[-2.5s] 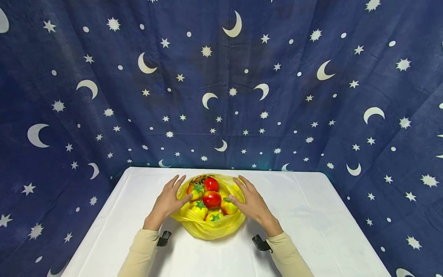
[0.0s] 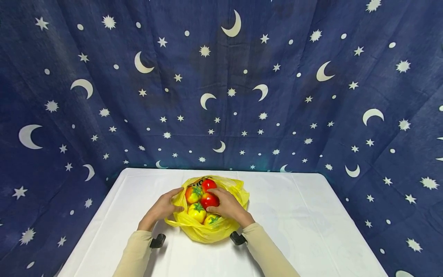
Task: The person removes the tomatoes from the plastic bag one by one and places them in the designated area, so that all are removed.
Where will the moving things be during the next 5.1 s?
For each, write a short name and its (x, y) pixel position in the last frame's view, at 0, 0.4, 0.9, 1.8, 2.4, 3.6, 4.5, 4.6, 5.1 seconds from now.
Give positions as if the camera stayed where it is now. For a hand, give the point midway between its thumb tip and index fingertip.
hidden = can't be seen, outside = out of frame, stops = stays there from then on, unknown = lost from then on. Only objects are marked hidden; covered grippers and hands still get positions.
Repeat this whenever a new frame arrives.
red and yellow tomato: (210, 201) (209, 201) (210, 201) (212, 194) (219, 188) (227, 188) (242, 187) (243, 188) (252, 184)
right hand: (207, 201) (208, 201) (210, 202) (213, 194) (220, 190) (228, 186) (243, 188) (244, 188) (252, 185)

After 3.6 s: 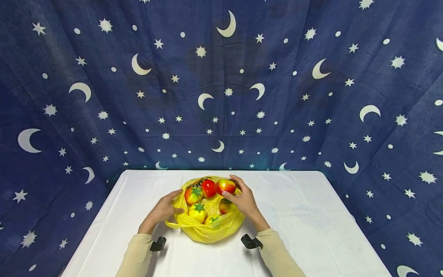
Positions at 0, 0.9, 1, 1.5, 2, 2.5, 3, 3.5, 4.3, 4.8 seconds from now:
red and yellow tomato: (226, 187) (240, 186) (241, 186) (251, 183) (254, 181) (258, 183) stops
right hand: (227, 185) (242, 187) (243, 187) (251, 184) (256, 180) (261, 181) stops

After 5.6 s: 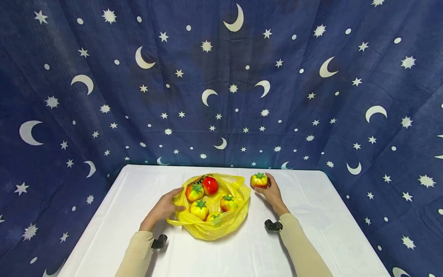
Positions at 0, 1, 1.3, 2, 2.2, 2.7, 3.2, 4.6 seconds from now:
right hand: (263, 181) (266, 178) (264, 179) (251, 186) (246, 189) (233, 197) (224, 202) (217, 214)

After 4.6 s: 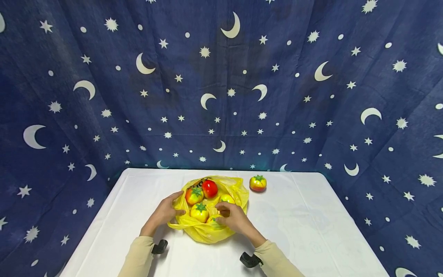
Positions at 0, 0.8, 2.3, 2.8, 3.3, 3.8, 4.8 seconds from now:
yellow tomato with green stem: (215, 221) (216, 221) (219, 212) (220, 206) (221, 202) (225, 198) (241, 192)
right hand: (216, 215) (214, 219) (217, 207) (220, 201) (220, 203) (225, 198) (241, 190)

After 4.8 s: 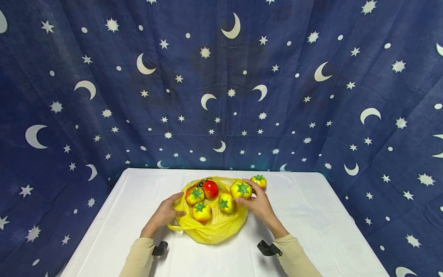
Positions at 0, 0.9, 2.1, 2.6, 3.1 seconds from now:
yellow tomato with green stem: (241, 192) (257, 189) (274, 189) (277, 187) (278, 186)
right hand: (241, 190) (259, 188) (276, 187) (280, 186) (281, 186)

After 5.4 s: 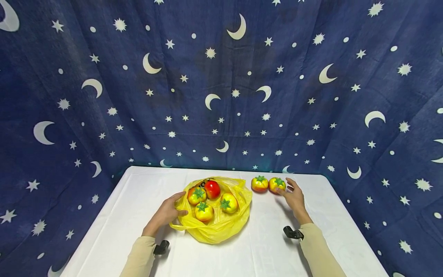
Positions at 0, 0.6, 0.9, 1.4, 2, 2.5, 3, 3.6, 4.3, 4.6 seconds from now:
right hand: (284, 184) (282, 184) (277, 188) (268, 192) (248, 198) (238, 200) (231, 201) (229, 202) (227, 204) (226, 204)

